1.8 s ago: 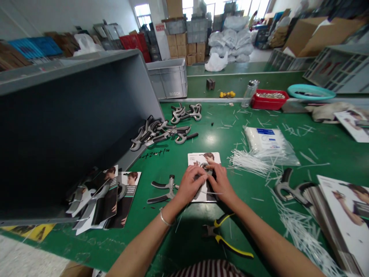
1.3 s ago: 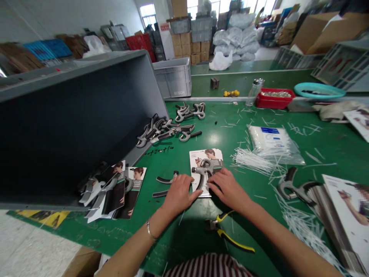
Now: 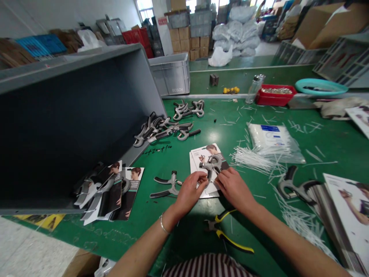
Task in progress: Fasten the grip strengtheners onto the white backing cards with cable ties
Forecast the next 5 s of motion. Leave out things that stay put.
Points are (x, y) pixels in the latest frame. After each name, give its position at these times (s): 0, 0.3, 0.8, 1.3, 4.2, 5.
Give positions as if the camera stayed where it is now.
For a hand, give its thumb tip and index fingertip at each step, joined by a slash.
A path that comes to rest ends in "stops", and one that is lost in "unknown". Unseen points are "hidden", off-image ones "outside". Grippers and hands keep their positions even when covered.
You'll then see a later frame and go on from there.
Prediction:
yellow-handled cutting pliers: (218, 226) (218, 226) (218, 226) (218, 226) (213, 191) (221, 212)
gray and black grip strengthener: (211, 168) (212, 167) (212, 166) (211, 167) (201, 163) (88, 173)
printed white backing card: (210, 169) (210, 169) (210, 169) (210, 169) (202, 168) (85, 181)
left hand: (207, 182)/(207, 176) (207, 180)/(207, 172) (208, 182)/(210, 174) (207, 183)/(207, 176) (191, 169)/(189, 165) (188, 177)/(185, 172)
right hand: (215, 180)/(217, 184) (216, 180)/(218, 184) (212, 180)/(213, 183) (210, 182)/(210, 183) (217, 198)/(210, 190) (253, 169)/(253, 168)

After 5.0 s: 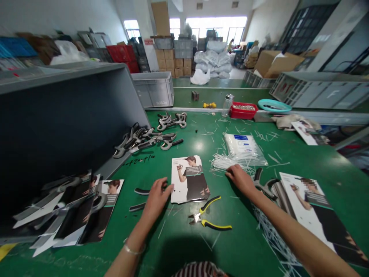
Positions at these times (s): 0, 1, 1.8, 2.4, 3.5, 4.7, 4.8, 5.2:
printed white backing card: (190, 179) (181, 184) (177, 183) (172, 181) stops
white cable tie: hidden (212, 176) (189, 171) (180, 175) (179, 172) (177, 177) stops
left hand: (169, 185)/(167, 180) (174, 183)/(172, 180) (170, 180)/(168, 178) (170, 182)/(170, 183) (168, 184)/(170, 183) (169, 186)/(172, 184) stops
right hand: (228, 172)/(229, 172) (209, 176)/(209, 178) (191, 172)/(191, 170) (179, 175)/(177, 176) (181, 176)/(177, 175) (181, 175)/(175, 176) (182, 175)/(175, 177) (181, 178)/(176, 179)

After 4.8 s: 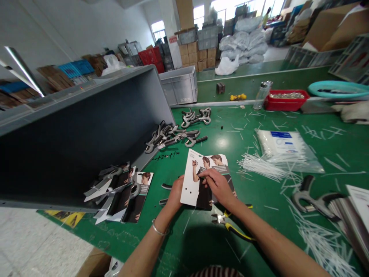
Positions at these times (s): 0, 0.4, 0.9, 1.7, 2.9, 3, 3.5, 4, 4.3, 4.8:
printed white backing card: (197, 180) (197, 181) (197, 181) (205, 184) (210, 185) (213, 189) (212, 194) (214, 196) (219, 203) (219, 207)
white cable tie: hidden hidden hidden hidden (277, 155) (267, 151) (216, 176) (219, 169) (219, 170) (212, 173)
left hand: (194, 185)/(197, 184) (194, 186)/(197, 186) (193, 185)/(197, 185) (199, 182)/(197, 177) (189, 173)/(189, 171) (191, 173)/(192, 171) (199, 176)/(200, 174) (194, 170)/(201, 172) (201, 186)/(201, 187) (195, 190)/(200, 191)
right hand: (207, 176)/(200, 177) (206, 179)/(200, 179) (207, 180)/(201, 180) (250, 181)/(246, 178) (277, 147)/(276, 148) (271, 145)/(272, 146) (218, 175)/(215, 173) (211, 172)/(210, 173) (211, 176)/(212, 176) (206, 180)/(208, 180)

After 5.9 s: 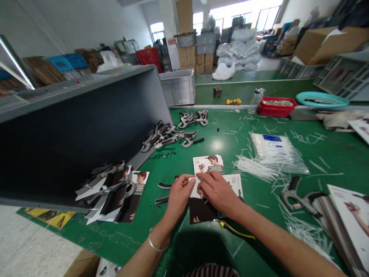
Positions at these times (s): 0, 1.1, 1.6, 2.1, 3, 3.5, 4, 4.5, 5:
gray and black grip strengthener: (167, 192) (173, 193) (200, 164) (207, 175) (206, 175) stops
printed white backing card: (215, 199) (210, 179) (206, 179) (206, 177) (205, 178) (205, 178) (205, 179) (203, 175) (204, 173)
left hand: (197, 180)/(196, 180) (165, 192)/(166, 192) (199, 169)/(194, 172) (204, 180)/(199, 186) (205, 168)/(205, 169) (204, 168)/(205, 169) (204, 170)/(205, 171) (207, 171)/(208, 174) (205, 192)/(196, 182)
right hand: (202, 189)/(199, 187) (221, 182)/(215, 177) (216, 178)/(211, 177) (218, 178)/(215, 176) (207, 169)/(207, 171) (206, 173)/(206, 177) (204, 172)/(206, 176) (209, 171)/(207, 164) (213, 179)/(209, 179)

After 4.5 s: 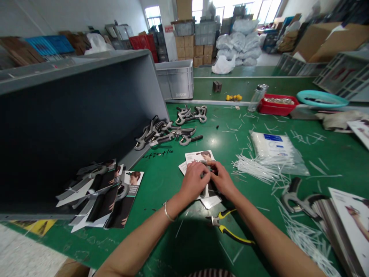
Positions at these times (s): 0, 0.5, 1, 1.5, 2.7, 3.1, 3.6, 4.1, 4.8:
yellow-handled cutting pliers: (221, 222) (221, 222) (221, 222) (221, 222) (221, 222) (221, 222) (221, 222) (238, 233) (223, 166)
printed white backing card: (203, 178) (204, 175) (205, 176) (203, 176) (204, 175) (205, 174) (205, 176) (207, 177) (213, 176)
left hand: (208, 173)/(208, 177) (205, 196)/(194, 185) (194, 191)/(196, 190) (199, 188)/(201, 188) (201, 188)/(201, 191) (203, 190)/(202, 191) (193, 190)/(191, 188) (200, 178)/(198, 174) (205, 179)/(200, 173)
right hand: (209, 173)/(207, 165) (213, 182)/(209, 182) (205, 188)/(203, 190) (207, 185)/(207, 188) (204, 189)/(205, 188) (204, 189)/(205, 189) (226, 193)/(225, 187) (248, 248)/(241, 243) (236, 168)/(218, 165)

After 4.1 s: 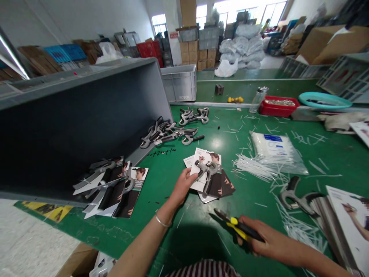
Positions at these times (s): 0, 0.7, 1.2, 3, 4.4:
yellow-handled cutting pliers: (235, 224) (222, 163) (224, 178) (218, 226) (218, 226)
gray and black grip strengthener: (208, 172) (211, 170) (209, 169) (146, 184) (146, 184)
printed white backing card: (206, 172) (212, 171) (210, 171) (148, 185) (148, 185)
printed white backing card: (209, 181) (209, 181) (209, 181) (209, 181) (190, 182)
left hand: (200, 172)/(198, 170) (205, 173)/(200, 169) (202, 171)/(202, 170) (192, 180)/(183, 171) (184, 178)/(186, 175)
right hand: (243, 236)/(237, 232) (233, 164)/(217, 161) (234, 183)/(226, 176) (270, 168)/(270, 171) (203, 174)/(201, 175)

